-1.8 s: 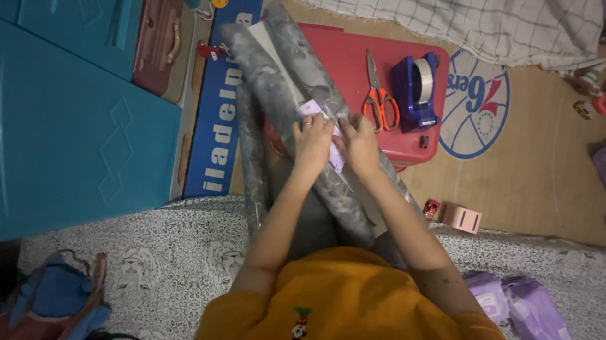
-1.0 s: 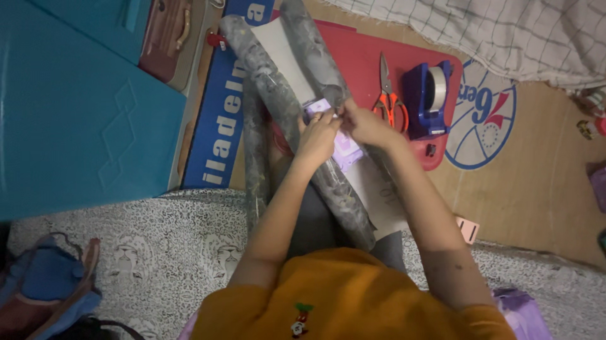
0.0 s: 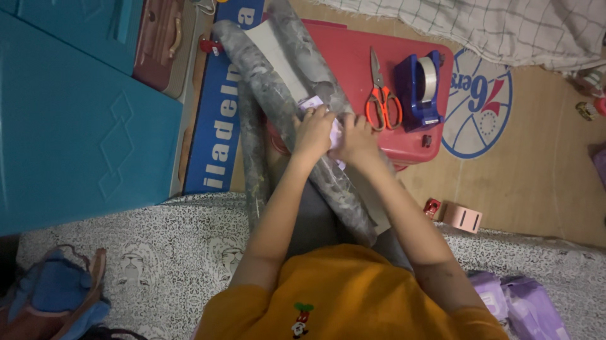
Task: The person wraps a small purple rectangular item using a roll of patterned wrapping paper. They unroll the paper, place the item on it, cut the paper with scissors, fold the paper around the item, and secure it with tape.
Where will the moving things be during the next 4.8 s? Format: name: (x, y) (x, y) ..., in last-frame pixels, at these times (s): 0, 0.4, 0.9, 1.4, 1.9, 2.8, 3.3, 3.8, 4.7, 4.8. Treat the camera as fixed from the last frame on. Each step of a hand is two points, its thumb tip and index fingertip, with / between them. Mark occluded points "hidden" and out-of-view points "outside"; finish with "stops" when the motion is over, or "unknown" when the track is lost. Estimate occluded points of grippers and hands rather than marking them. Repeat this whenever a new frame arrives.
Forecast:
gray marbled wrapping paper: (317, 127) (329, 127) (328, 129) (331, 133) (330, 117) (329, 117) (327, 135) (329, 138) (335, 147) (335, 148)
small purple rectangular pack: (324, 130) (330, 124) (336, 127) (336, 127) hidden hidden hidden hidden hidden hidden
left hand: (324, 134)/(334, 115) (344, 137)/(334, 114) (308, 163)/(310, 158) (290, 134)/(303, 122) (310, 99)/(312, 82) (333, 96)/(334, 91) (328, 132)/(332, 114) (337, 135)/(352, 113) (339, 140)/(338, 136) (340, 139)/(339, 135)
right hand: (331, 156)/(345, 117) (340, 148)/(343, 111) (331, 168)/(337, 155) (352, 168)/(354, 159) (370, 127)/(377, 119) (373, 117)/(373, 110) (362, 150)/(372, 128) (372, 150)/(376, 143) (432, 205)/(431, 196) (442, 202)/(446, 203)

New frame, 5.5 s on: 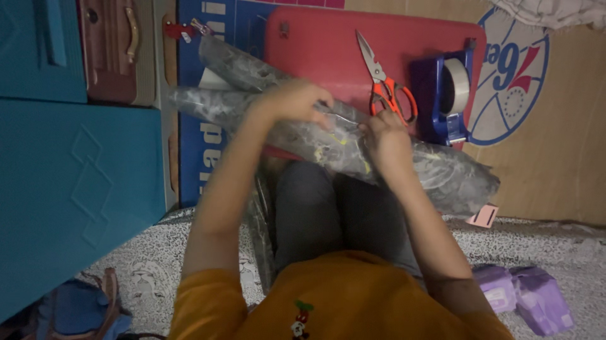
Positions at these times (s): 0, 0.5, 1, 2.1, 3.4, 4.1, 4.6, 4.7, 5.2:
gray marbled wrapping paper: (337, 137) (329, 132) (328, 130) (336, 125) (329, 121) (328, 115) (329, 110) (330, 109) (331, 105)
left hand: (326, 131)/(329, 114) (261, 113)/(269, 97) (281, 102)/(281, 84) (325, 98)/(319, 96) (338, 108)/(332, 99) (335, 106)/(333, 96) (332, 114)/(332, 97) (332, 113)/(332, 98) (323, 105)/(326, 102)
right hand: (362, 128)/(368, 126) (364, 133)/(371, 132) (363, 128)/(369, 126) (383, 135)/(391, 126) (366, 120)/(375, 109) (350, 111)/(354, 104) (354, 122)/(353, 100) (353, 122)/(361, 108) (360, 122)/(364, 109)

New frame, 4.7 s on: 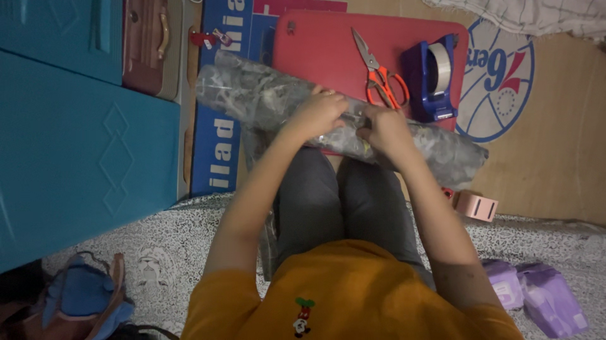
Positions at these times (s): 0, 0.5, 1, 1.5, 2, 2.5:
left hand: (341, 127)/(342, 112) (332, 118)/(335, 115) (313, 110)/(314, 101) (288, 107)/(285, 98) (269, 102)/(263, 89) (310, 109)/(317, 106)
right hand: (360, 134)/(368, 122) (367, 134)/(371, 122) (368, 131)/(379, 127) (396, 142)/(405, 135) (402, 151)/(414, 135) (363, 159)/(370, 123)

